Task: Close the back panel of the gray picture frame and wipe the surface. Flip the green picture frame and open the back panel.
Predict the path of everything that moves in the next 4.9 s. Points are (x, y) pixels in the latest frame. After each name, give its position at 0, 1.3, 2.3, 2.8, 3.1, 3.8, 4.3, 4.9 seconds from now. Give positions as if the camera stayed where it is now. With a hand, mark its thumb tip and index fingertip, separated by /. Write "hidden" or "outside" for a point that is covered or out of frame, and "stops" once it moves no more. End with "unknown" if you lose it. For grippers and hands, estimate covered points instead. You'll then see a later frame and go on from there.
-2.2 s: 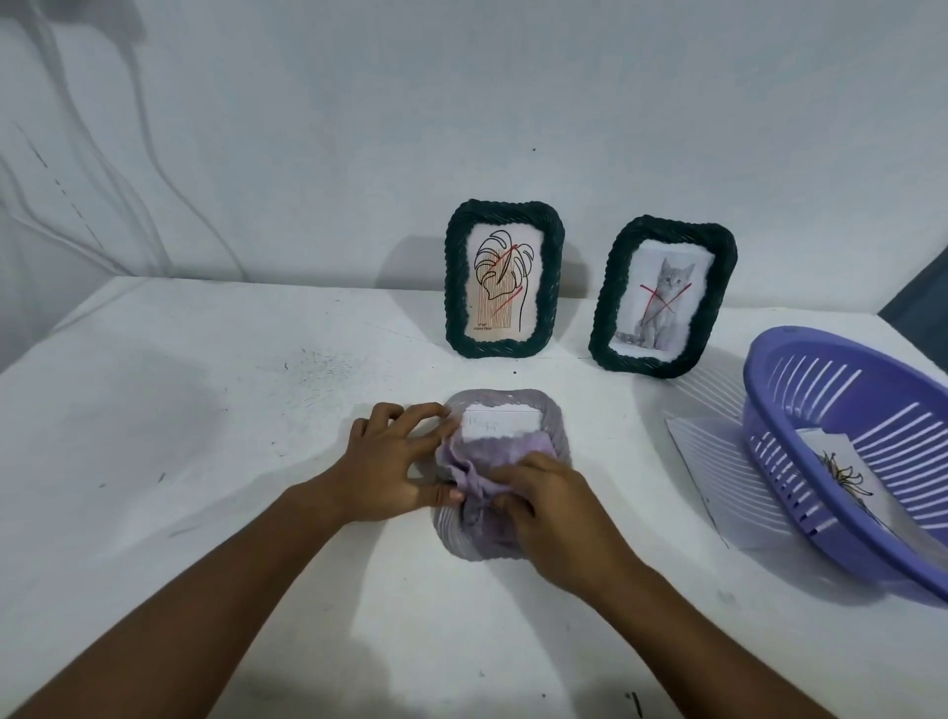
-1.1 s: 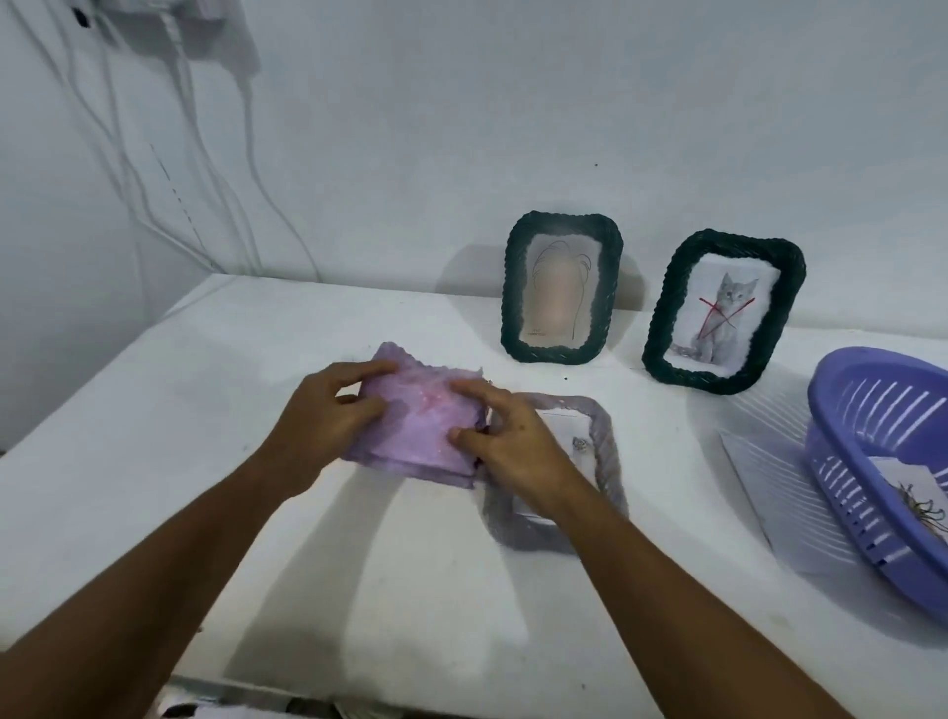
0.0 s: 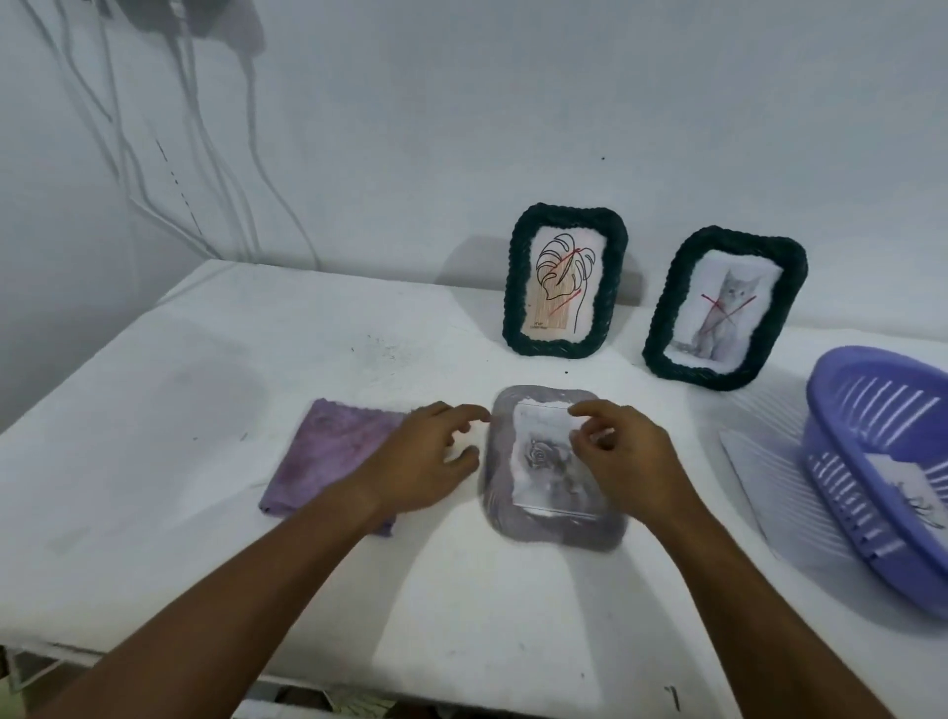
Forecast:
gray picture frame: (554, 467) (411, 279) (402, 273) (405, 281) stops
green picture frame: (564, 280) (564, 280) (564, 280) (564, 280) (564, 280) (564, 280) (565, 280) (578, 356)
white paper with leaf drawing: (564, 283) (564, 283) (564, 283) (564, 283) (564, 283) (564, 283) (565, 281) (578, 354)
left hand: (477, 447)/(491, 413) (362, 308)/(361, 227) (356, 307)/(355, 225) (355, 316)/(350, 235) (351, 316)/(351, 237) (500, 419)/(519, 414) (543, 288)/(538, 240) (517, 346)/(532, 296)
right hand: (571, 428)/(567, 404) (457, 289)/(455, 241) (442, 280)/(443, 218) (445, 285)/(455, 228) (447, 291)/(456, 231) (542, 411)/(540, 405) (602, 291)/(607, 275) (640, 340)/(635, 316)

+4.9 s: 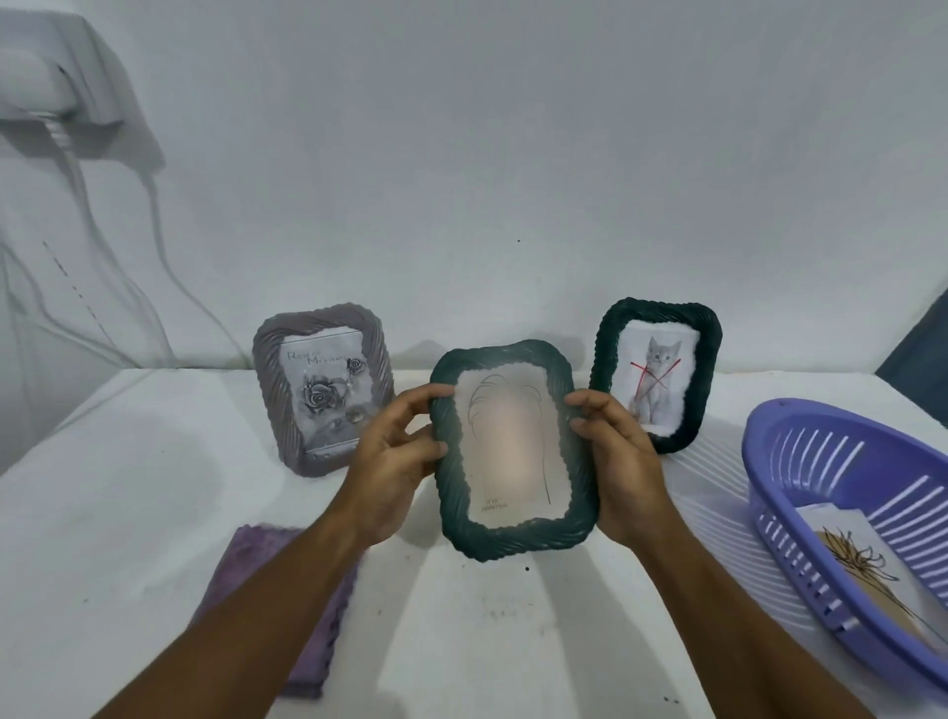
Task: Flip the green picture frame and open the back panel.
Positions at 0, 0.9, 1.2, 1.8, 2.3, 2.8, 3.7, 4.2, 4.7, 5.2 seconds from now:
green picture frame: (512, 449) (570, 512) (562, 540) (538, 577) (535, 576) (532, 573) (537, 579) (538, 579) (547, 589) (536, 576)
brown cardboard back panel: hidden (561, 511) (557, 531) (532, 573) stops
left hand: (446, 450)/(456, 395) (546, 469)/(550, 438) (520, 557)/(507, 522) (493, 549)/(475, 508) (496, 547)/(482, 500) (498, 542)/(479, 474) (517, 699)/(491, 646) (517, 690)/(503, 658) (519, 637)/(503, 619) (569, 552)/(503, 505)
right hand: (572, 426)/(562, 405) (574, 416)/(581, 406) (616, 494)/(615, 466) (562, 526)/(557, 496) (566, 524)/(552, 483) (566, 525)/(548, 478) (592, 684)/(594, 632) (591, 678)/(588, 650) (603, 631)/(591, 593) (595, 542)/(581, 520)

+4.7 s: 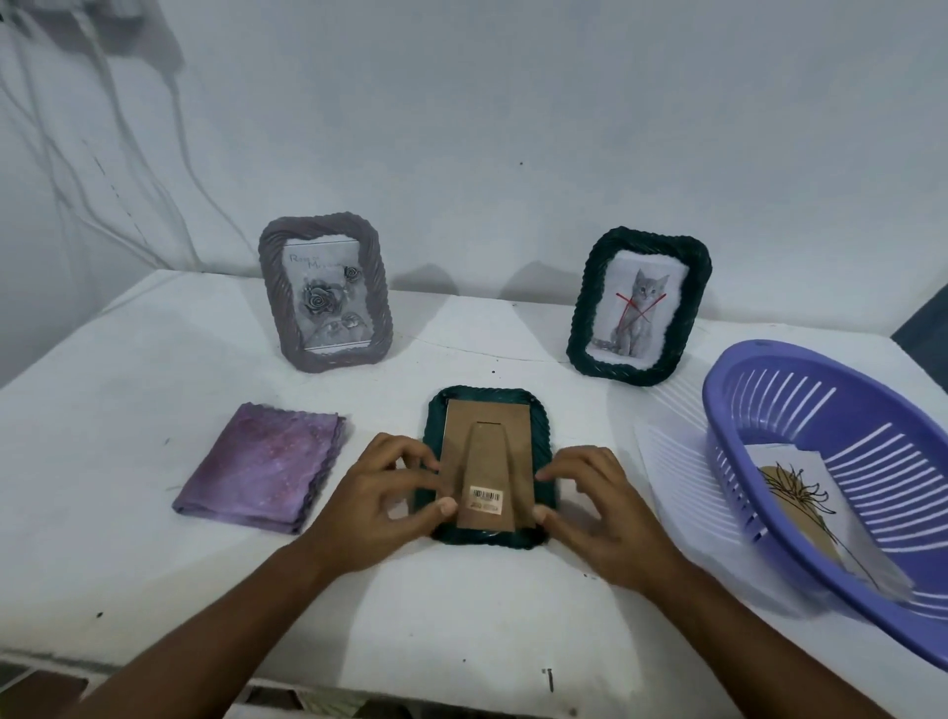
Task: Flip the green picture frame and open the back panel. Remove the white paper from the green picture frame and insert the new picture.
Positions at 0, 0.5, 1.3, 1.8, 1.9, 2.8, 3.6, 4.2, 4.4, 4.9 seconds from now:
brown cardboard back panel: (487, 464) (490, 464) (487, 445) (367, 449) (366, 462) (357, 465) stops
white paper with leaf drawing: hidden hidden hidden (485, 464) (485, 464) (486, 463) (486, 458) (567, 422) (619, 457) (702, 488)
purple plastic basket: (834, 486) (834, 486) (834, 486) (834, 486) (834, 486) (834, 486) (834, 486) (834, 486) (865, 491) (864, 495)
left hand: (457, 501)/(451, 491) (521, 448)/(470, 406) (515, 432)/(469, 396) (391, 437)/(357, 407) (398, 454)/(359, 431) (469, 436)/(450, 416) (472, 435)/(458, 411) (533, 425)/(538, 382) (594, 452)/(597, 411) (680, 479)/(672, 440)
right hand: (535, 510)/(533, 481) (551, 448)/(543, 429) (551, 447)/(539, 422) (527, 435)/(537, 425) (516, 438)/(537, 424) (510, 445)/(528, 413) (508, 443)/(506, 409) (621, 379)/(621, 354) (699, 432)/(711, 390) (726, 411)/(730, 376)

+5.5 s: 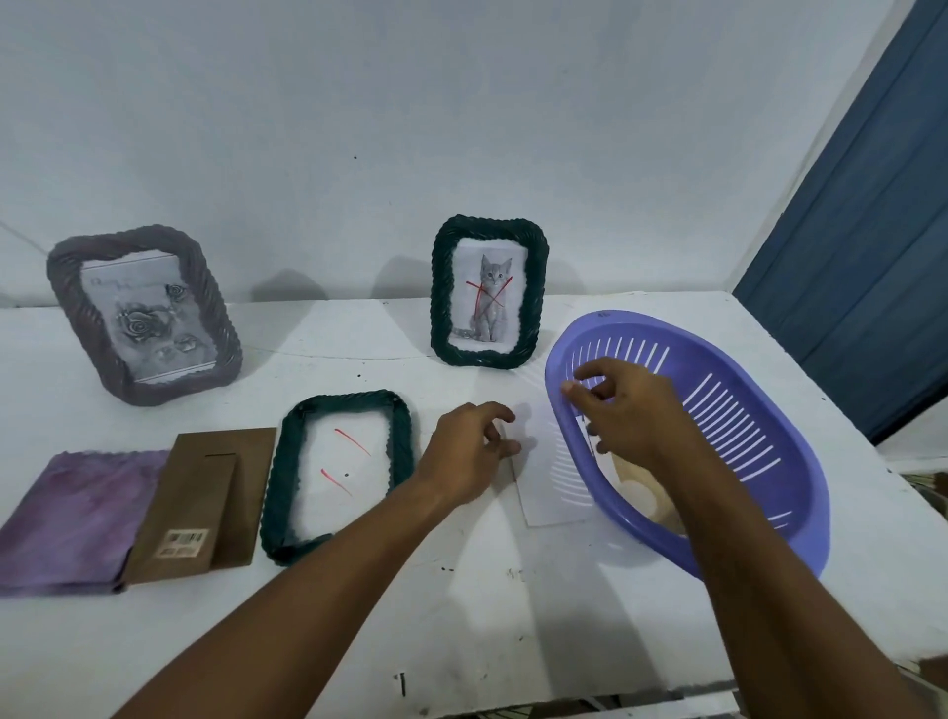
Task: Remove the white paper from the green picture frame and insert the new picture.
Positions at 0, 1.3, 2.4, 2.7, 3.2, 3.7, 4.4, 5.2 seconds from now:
brown cardboard back panel: (203, 503) (203, 503) (203, 503) (203, 503) (203, 503) (203, 503) (219, 497) (318, 468)
paper with flower drawing: (640, 482) (622, 412) (305, 482) (293, 487) (282, 475) (273, 475) (251, 494) (251, 494)
left hand: (511, 438)/(512, 415) (563, 391)/(561, 352) (316, 441)/(309, 410) (308, 454)/(301, 423) (318, 448)/(308, 433) (320, 449)/(312, 434) (226, 506)/(180, 500) (324, 472)/(289, 467)
right hand: (562, 378)/(572, 368) (630, 359)/(631, 340) (381, 446)/(376, 427) (369, 453)/(368, 433) (366, 445)/(367, 424) (367, 445)/(366, 423) (397, 432)/(399, 408) (418, 428)/(406, 415)

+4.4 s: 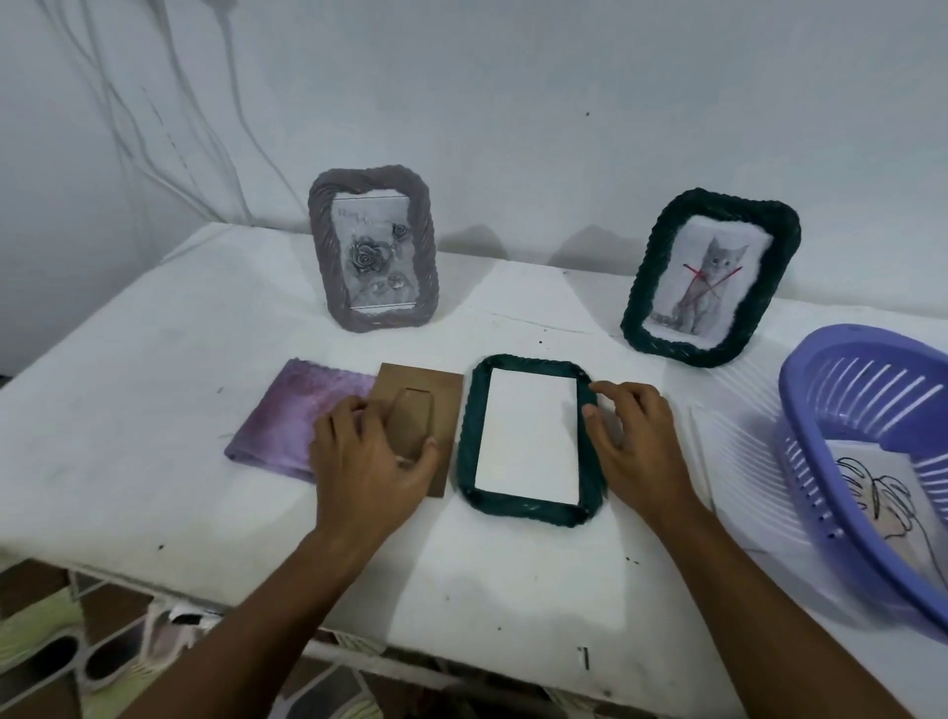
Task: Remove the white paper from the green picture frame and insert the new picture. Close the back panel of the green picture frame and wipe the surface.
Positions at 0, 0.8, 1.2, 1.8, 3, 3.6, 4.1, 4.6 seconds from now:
brown cardboard back panel: (410, 428) (507, 425) (529, 434) stops
left hand: (432, 440)/(387, 423) (530, 432)/(491, 418) (556, 440)/(510, 418) (557, 437)/(509, 420) (509, 402)/(497, 353) (509, 405)/(499, 375) (485, 457)/(490, 435) (488, 499)/(490, 467)
right hand: (589, 408)/(591, 384) (610, 409)/(594, 393) (608, 408)/(595, 393) (607, 409)/(596, 393) (557, 396)/(575, 361) (559, 400)/(570, 371) (573, 459)/(567, 430) (573, 510)/(567, 472)

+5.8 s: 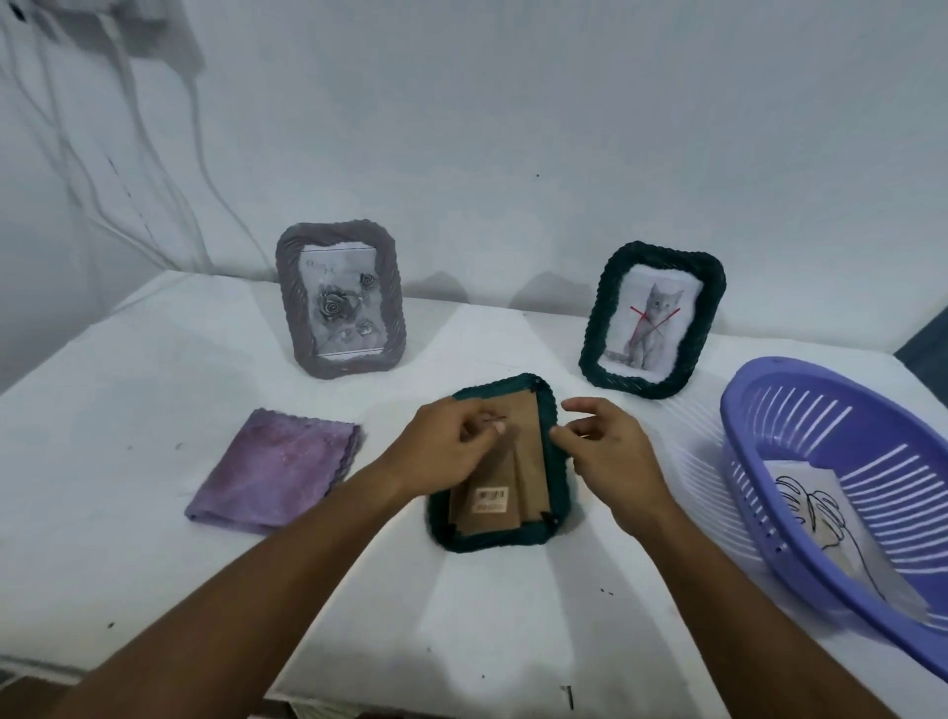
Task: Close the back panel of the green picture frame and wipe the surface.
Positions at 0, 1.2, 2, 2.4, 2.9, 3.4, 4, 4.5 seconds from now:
purple cloth: (274, 470) (274, 470) (267, 466) (284, 462) (476, 430) (503, 446) (465, 460) (466, 469)
green picture frame: (499, 463) (487, 476) (486, 475) (484, 477) (457, 500) (478, 476) stops
paper with flower drawing: hidden (486, 470) (486, 470) (485, 470) (445, 503) (469, 469) stops
left hand: (505, 423)/(512, 410) (425, 434)/(432, 406) (344, 463)/(320, 453) (355, 432)/(336, 425) (495, 338)/(505, 353) (436, 451)/(440, 414) (443, 458)/(444, 422) (436, 459)/(443, 416)
right hand: (552, 425)/(559, 400) (532, 459)/(533, 421) (530, 450)/(531, 424) (524, 438)/(525, 419) (499, 421)/(469, 407) (511, 441)/(519, 396) (466, 485)/(469, 471) (478, 488)/(474, 483)

